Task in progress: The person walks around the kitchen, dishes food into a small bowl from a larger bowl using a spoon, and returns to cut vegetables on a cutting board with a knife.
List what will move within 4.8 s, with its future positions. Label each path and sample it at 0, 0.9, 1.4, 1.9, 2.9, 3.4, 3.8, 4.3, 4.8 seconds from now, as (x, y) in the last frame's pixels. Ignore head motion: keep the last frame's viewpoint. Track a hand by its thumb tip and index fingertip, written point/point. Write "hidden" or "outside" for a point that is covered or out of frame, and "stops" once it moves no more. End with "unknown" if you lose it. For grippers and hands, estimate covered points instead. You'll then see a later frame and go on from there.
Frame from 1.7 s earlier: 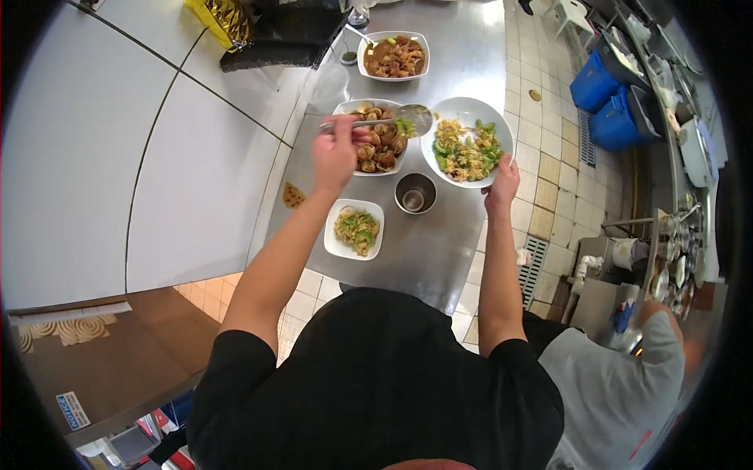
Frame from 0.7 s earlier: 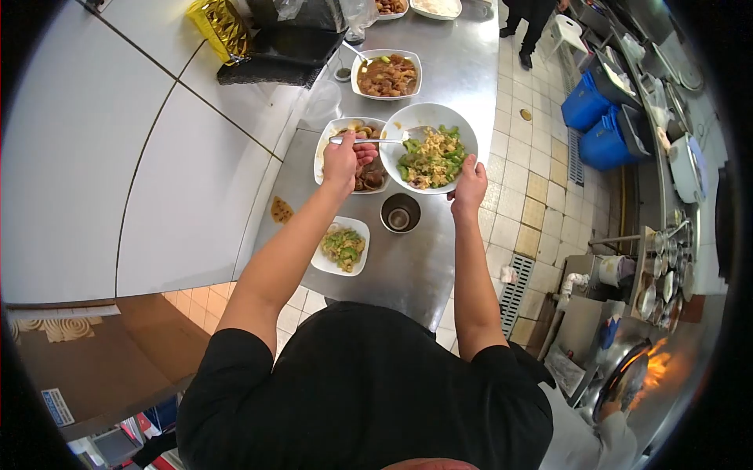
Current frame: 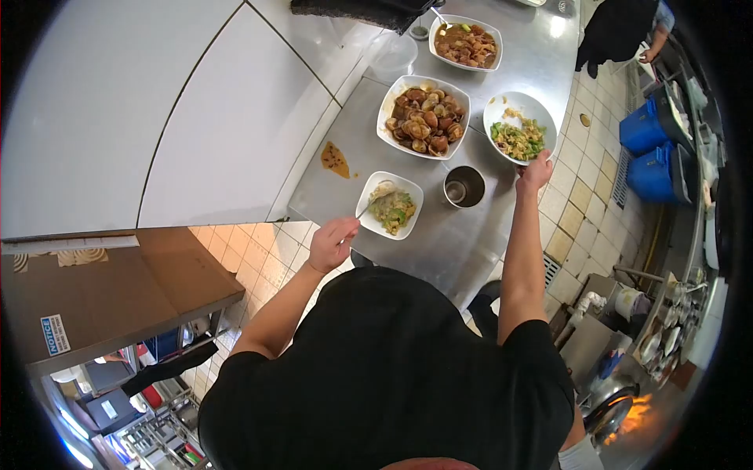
metal serving spoon: (367, 209) (479, 106) (487, 130) (491, 124) hidden hidden hidden hidden hidden
small square white bowl: (391, 206) (391, 206) (391, 206) (386, 206) (217, 349) (165, 353) (162, 365) (152, 394) (154, 427)
left hand: (351, 228)/(354, 224) (454, 103)/(460, 103) (472, 124)/(466, 125) (329, 226)/(330, 225) (215, 365)/(210, 363) (150, 369)/(149, 368) (153, 377)/(153, 379) (149, 411)/(152, 413) (161, 438)/(163, 439)
right hand: (548, 149)/(538, 154) (540, 145)/(527, 150) (505, 228)/(498, 225) (403, 230)/(412, 220) (218, 349)/(216, 341) (157, 344)/(158, 344) (151, 356)/(153, 358) (143, 389)/(145, 389) (149, 421)/(150, 422)

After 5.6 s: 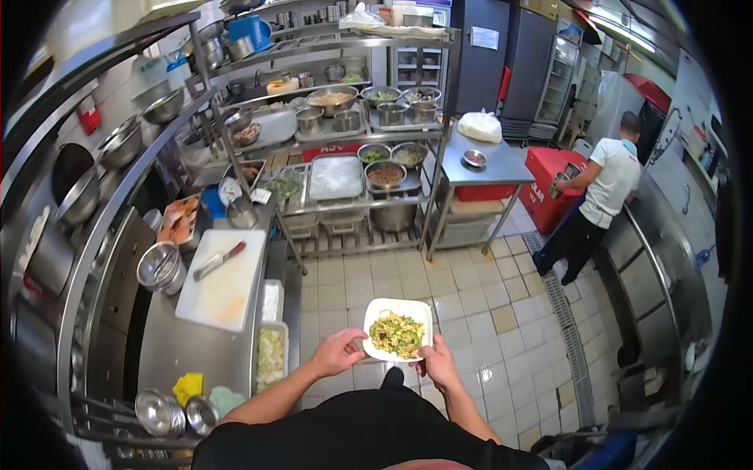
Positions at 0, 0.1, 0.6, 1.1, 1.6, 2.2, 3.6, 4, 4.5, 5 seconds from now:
small square white bowl: (398, 330) (399, 293) (370, 135) (376, 31) (397, 95) (388, 107) stops
left hand: (366, 353)/(364, 337) (375, 320)/(372, 304) (356, 147)/(351, 138) (361, 35)/(357, 29) (388, 90)/(381, 85) (388, 109)/(381, 107) (453, 218)/(448, 219) (515, 206)/(511, 210) (530, 164)/(529, 168) (513, 144)/(513, 147)
right hand: (421, 346)/(420, 338) (424, 304)/(423, 299) (392, 128)/(392, 132) (437, 68)/(434, 67) (487, 96)/(483, 98) (496, 65)/(495, 63) (478, 344)/(473, 347) (556, 237)/(553, 240) (555, 183)/(553, 185) (557, 149)/(555, 150)

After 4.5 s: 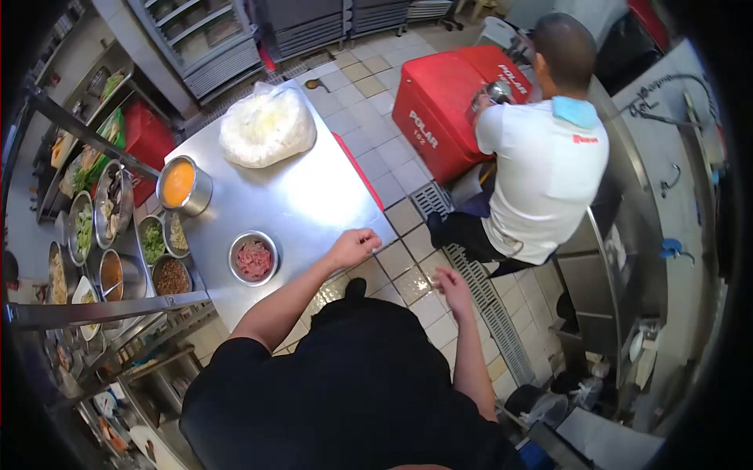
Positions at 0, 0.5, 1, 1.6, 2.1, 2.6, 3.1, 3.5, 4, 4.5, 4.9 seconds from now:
left hand: (376, 243)/(376, 246) (335, 169)/(337, 175) (372, 145)/(372, 149) (377, 50)/(375, 53) (287, 42)/(286, 47) (226, 75)/(229, 78) (163, 98)/(166, 102) (147, 134)/(151, 135) (108, 153)/(112, 154) (93, 197)/(97, 199) (44, 214)/(48, 215)
right hand: (441, 275)/(438, 270) (457, 156)/(450, 150) (471, 142)/(466, 136) (461, 116)/(460, 119) (382, 49)/(384, 51) (267, 27)/(267, 29) (210, 61)/(213, 61) (166, 90)/(169, 91) (116, 130)/(119, 132) (103, 162)/(105, 163) (85, 176)/(87, 177)

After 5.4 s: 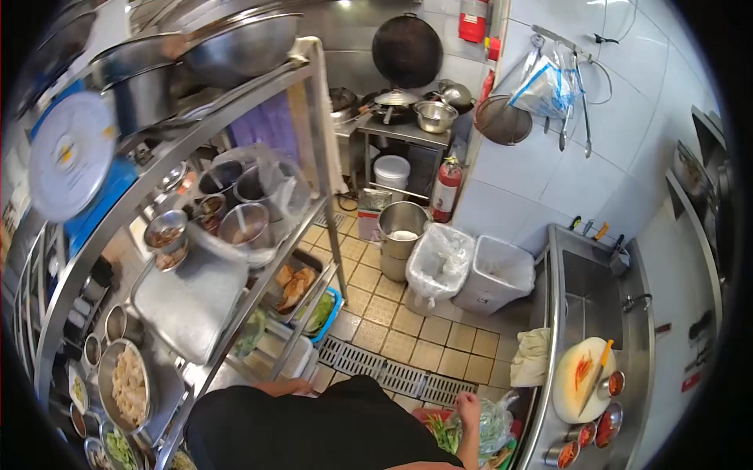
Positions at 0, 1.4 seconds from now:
left hand: (316, 390)/(308, 391) (608, 346)/(614, 345)
right hand: (460, 394)/(457, 396) (545, 370)/(543, 377)

